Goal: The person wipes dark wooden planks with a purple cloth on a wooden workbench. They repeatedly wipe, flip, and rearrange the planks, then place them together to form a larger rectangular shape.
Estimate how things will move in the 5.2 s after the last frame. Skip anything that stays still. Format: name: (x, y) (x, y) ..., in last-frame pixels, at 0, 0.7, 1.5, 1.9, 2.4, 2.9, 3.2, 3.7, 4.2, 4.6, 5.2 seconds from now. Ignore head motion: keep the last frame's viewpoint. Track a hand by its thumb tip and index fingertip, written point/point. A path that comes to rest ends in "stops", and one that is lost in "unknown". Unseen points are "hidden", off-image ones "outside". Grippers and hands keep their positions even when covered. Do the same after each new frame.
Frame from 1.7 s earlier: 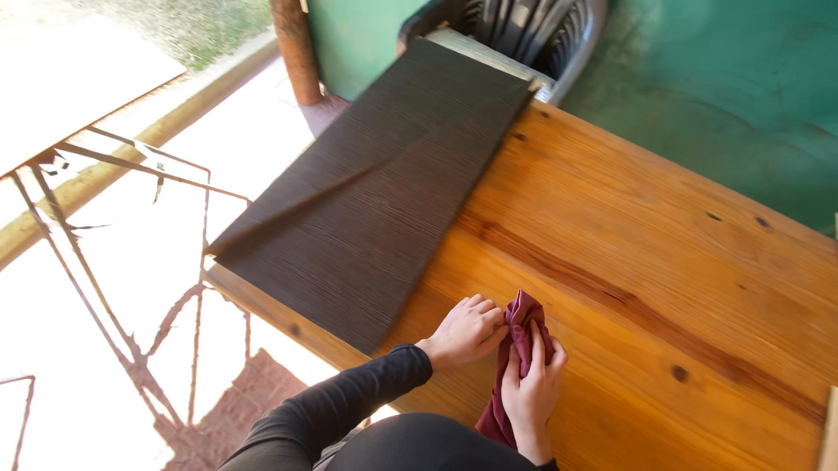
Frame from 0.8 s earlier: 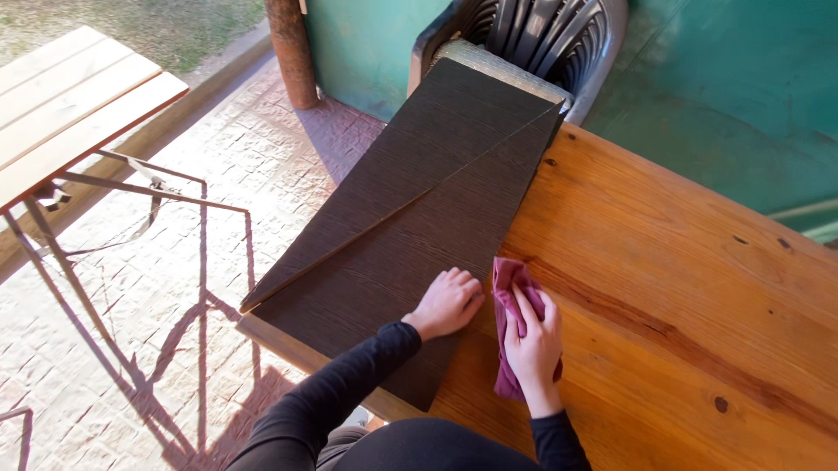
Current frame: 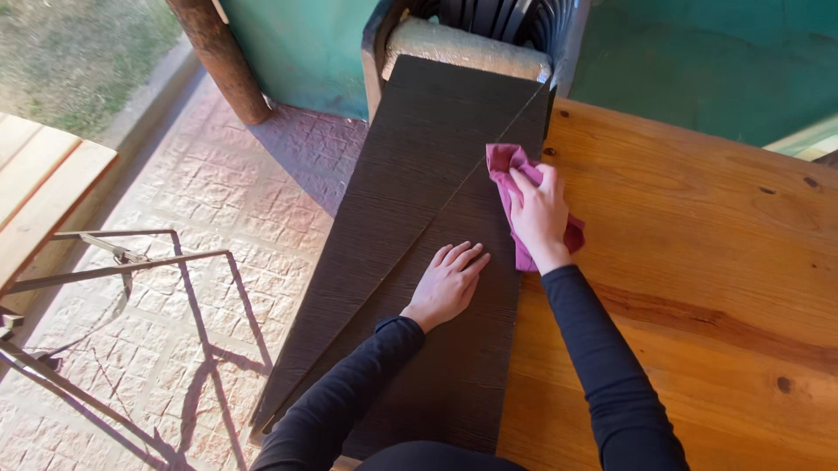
purple cloth: (526, 203) (535, 137) (540, 116) (535, 114) (523, 134) (509, 159) (518, 146) (504, 175) (511, 157) (493, 198) (490, 202)
left hand: (476, 278)/(488, 258) (474, 281)/(488, 260) (515, 180)/(521, 159) (516, 181)/(521, 159) (503, 203)/(509, 183) (497, 213)/(506, 196) (494, 219)/(505, 205) (490, 229)/(499, 212) (485, 243)/(491, 223) (483, 246)/(490, 226) (473, 272)/(481, 249)
right hand: (510, 191)/(512, 173) (525, 128)/(529, 115) (528, 102)/(533, 94) (522, 99)/(528, 93) (510, 119)/(512, 110) (495, 153)/(494, 140) (506, 139)/(505, 126) (490, 171)/(485, 159) (497, 151)/(492, 140) (480, 203)/(467, 187) (475, 205)/(464, 189)

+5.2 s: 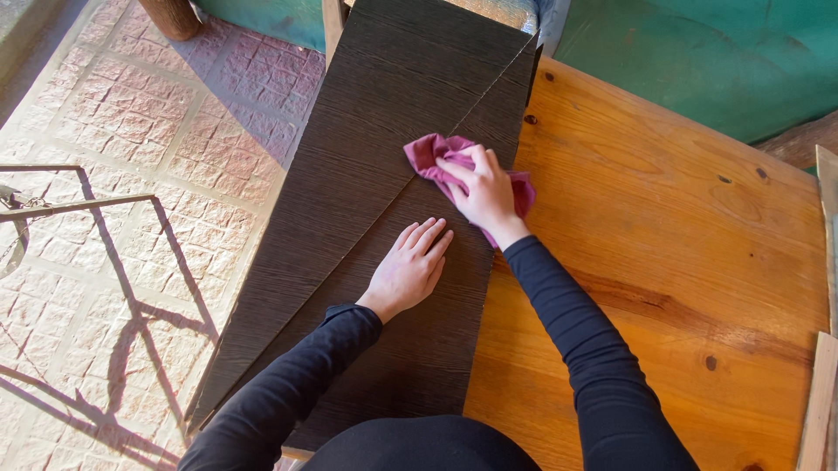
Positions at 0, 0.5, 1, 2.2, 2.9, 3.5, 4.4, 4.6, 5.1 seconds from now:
purple cloth: (465, 179) (475, 163) (440, 229) (440, 255) (432, 296) (415, 358) (374, 380) (393, 301) (326, 386)
left hand: (443, 259)/(453, 235) (434, 278)/(443, 252) (429, 291)/(436, 268) (388, 357)/(396, 330) (382, 401)/(390, 369) (380, 430)/(385, 400) (356, 451)/(361, 436) (353, 456)/(363, 440) outside/(349, 466)
right hand: (448, 181)/(438, 162) (456, 158)/(450, 140) (423, 235)/(408, 218) (420, 253)/(410, 236) (411, 291)/(401, 273) (397, 354)/(383, 337) (360, 381)/(335, 366) (376, 295)/(365, 276) (316, 398)/(285, 385)

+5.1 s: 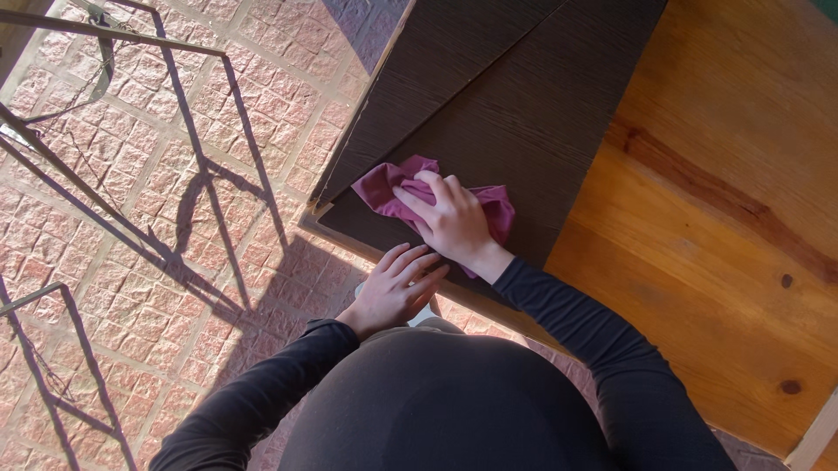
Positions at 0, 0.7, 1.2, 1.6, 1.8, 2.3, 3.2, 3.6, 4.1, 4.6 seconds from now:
purple cloth: (432, 204) (441, 203) (450, 240) (484, 225) (469, 248) (686, 269) (740, 335) (738, 336) outside outside
left hand: (437, 282)/(449, 271) (409, 288)/(418, 278) (422, 304)/(411, 279) (422, 293)/(411, 275) (433, 293)/(415, 272) (603, 282)/(608, 263) (726, 322)/(742, 296) (728, 325)/(745, 298) (738, 325)/(745, 297) (827, 381)/(826, 347)
right hand: (417, 217)/(399, 192) (425, 213)/(411, 190) (436, 247)/(422, 227) (471, 226)/(464, 205) (454, 258)/(445, 236) (696, 256)/(713, 235) (745, 331)/(762, 305) (743, 331)/(760, 304) outside outside

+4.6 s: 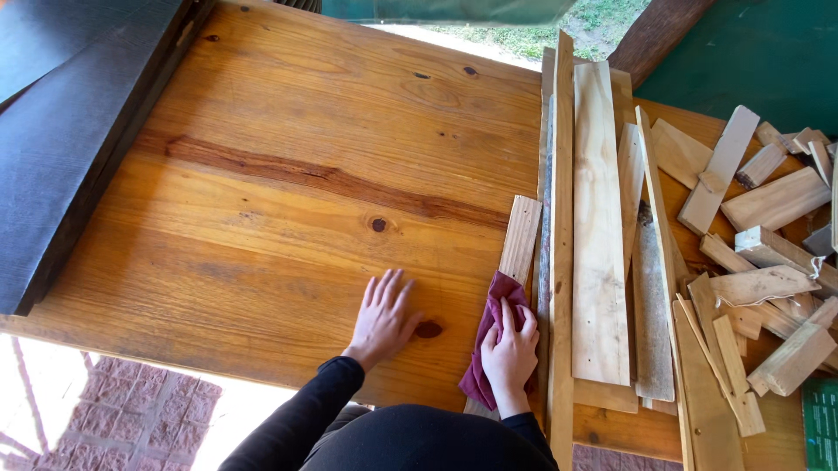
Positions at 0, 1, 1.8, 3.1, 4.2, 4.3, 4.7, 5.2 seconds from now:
dark triangular wooden plank: (59, 144) (59, 144) (50, 184) (143, 211) (379, 261) stops
left hand: (422, 312)/(412, 279) (338, 281)/(340, 249) (4, 172)/outside (93, 176)/(82, 162) (351, 219)/(332, 197) stops
right hand: (498, 327)/(503, 302) (379, 290)/(401, 255) (41, 217)/(130, 200) (142, 215)/(182, 195) (411, 260)/(434, 239) (412, 258)/(435, 238) (417, 260)/(442, 240) (420, 266)/(441, 248)

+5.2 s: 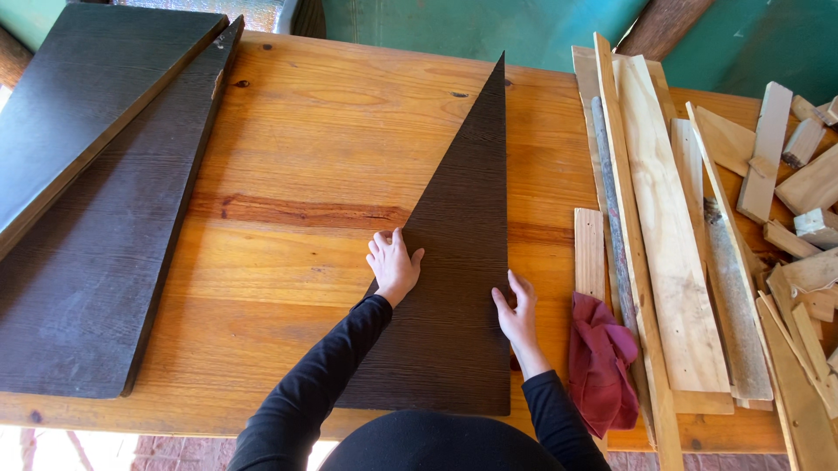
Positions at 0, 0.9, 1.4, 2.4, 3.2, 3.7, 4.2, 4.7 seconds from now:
purple cloth: (602, 362) (602, 362) (599, 353) (485, 323) (487, 327) (295, 338) (155, 328) (174, 136)
dark triangular wooden plank: (450, 288) (443, 280) (512, 223) stops
dark triangular wooden plank: (79, 96) (79, 96) (79, 96) (79, 96) (79, 96) (79, 96) (79, 96) (86, 133)
left hand: (421, 251)/(398, 231) (431, 321)/(430, 288) (432, 321)/(431, 288) (470, 329)/(466, 305) (446, 323)/(446, 295) (183, 332)/(193, 307) (86, 322)/(91, 300) (78, 141)/(74, 115)
right hand: (491, 290)/(508, 268) (434, 332)/(438, 299) (577, 331)/(606, 307) (480, 314)/(481, 288) (478, 321)/(470, 296) (264, 327)/(262, 301) (114, 315)/(101, 287) (138, 118)/(133, 98)

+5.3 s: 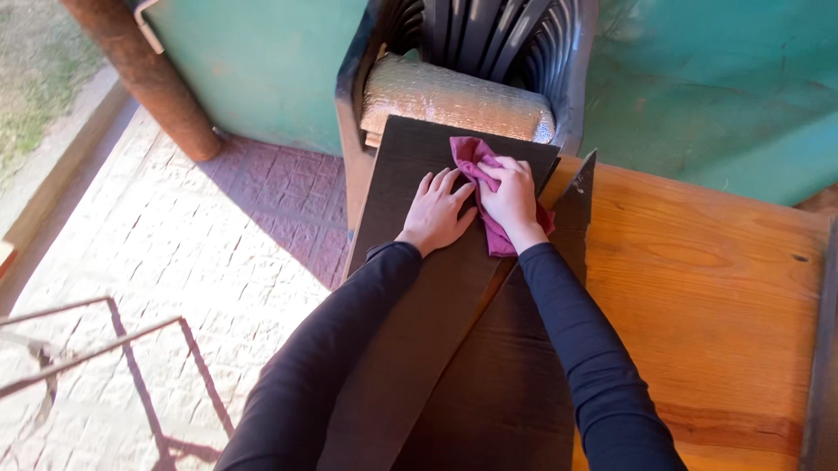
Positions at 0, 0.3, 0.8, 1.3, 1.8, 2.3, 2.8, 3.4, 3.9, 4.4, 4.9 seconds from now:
purple cloth: (495, 194) (522, 163) (493, 183) (513, 167) (510, 161) (445, 180) (415, 176) (408, 181) (424, 173) (460, 160) (475, 182)
left hand: (475, 211)/(472, 186) (472, 211)/(473, 186) (472, 212)/(471, 187) (471, 215)/(470, 188) (450, 226)/(450, 199) (423, 231)/(423, 202) (423, 230)/(419, 207) (423, 230)/(416, 214) (427, 254)/(422, 221) (424, 262)/(423, 232) (419, 270)/(421, 238)
right hand: (480, 181)/(478, 164) (507, 149)/(511, 135) (480, 175)/(475, 158) (499, 156)/(500, 141) (496, 149)/(493, 133) (427, 172)/(419, 159) (389, 170)/(386, 161) (387, 172)/(377, 166) (399, 164)/(392, 153) (442, 152)/(435, 138) (457, 172)/(449, 157)

